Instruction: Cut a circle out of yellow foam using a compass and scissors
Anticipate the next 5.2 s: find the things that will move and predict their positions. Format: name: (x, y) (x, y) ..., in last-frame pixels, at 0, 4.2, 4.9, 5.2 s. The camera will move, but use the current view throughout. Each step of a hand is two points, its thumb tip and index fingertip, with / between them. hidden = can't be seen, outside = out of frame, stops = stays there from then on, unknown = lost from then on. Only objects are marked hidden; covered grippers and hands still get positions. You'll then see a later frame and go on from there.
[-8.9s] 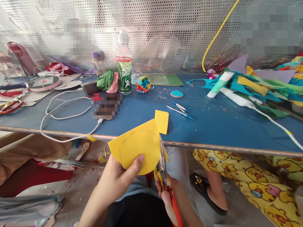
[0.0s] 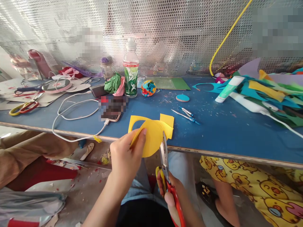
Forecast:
red and yellow scissors: hidden (221, 123) (198, 116) (200, 116)
yellow foam circle: (151, 138) (153, 113) (171, 118) (172, 119)
left hand: (143, 133)/(143, 140) (159, 102)/(156, 110) (176, 118)/(167, 114) (175, 117)/(160, 119)

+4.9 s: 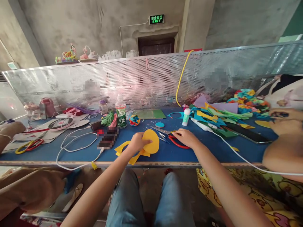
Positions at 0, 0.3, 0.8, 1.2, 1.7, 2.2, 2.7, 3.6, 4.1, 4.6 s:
red and yellow scissors: (174, 138) (172, 138) (181, 138) stops
yellow foam circle: (151, 141) (151, 142) (152, 137) (155, 135) (154, 134) (152, 135) (152, 136) (152, 136) (152, 135) (156, 138)
left hand: (153, 141)/(148, 139) (154, 141)/(143, 143) (151, 139)/(147, 135) (149, 139)/(145, 140) (148, 138)/(145, 136) (149, 139)/(148, 135) (149, 140)/(148, 139) (149, 140)/(148, 137) (150, 139)/(150, 141) (153, 144)/(152, 143)
right hand: (174, 132)/(174, 135) (167, 131)/(168, 132) (155, 134)/(157, 127) (157, 134)/(157, 134) (158, 134)/(158, 133) (153, 138)/(152, 133) (153, 140)/(152, 132) (153, 138)/(154, 133) (153, 136)/(154, 132) (159, 137)/(160, 135)

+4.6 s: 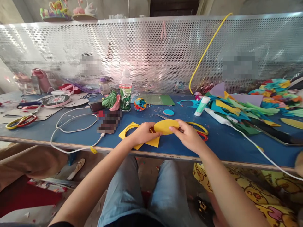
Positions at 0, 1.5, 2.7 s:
red and yellow scissors: (195, 129) (195, 129) (185, 127)
yellow foam circle: (166, 127) (177, 130) (152, 153)
left hand: (162, 133)/(160, 132) (176, 132)/(173, 132) (150, 152)/(151, 155)
right hand: (170, 126)/(170, 124) (180, 133)/(176, 127) (185, 128)/(187, 125)

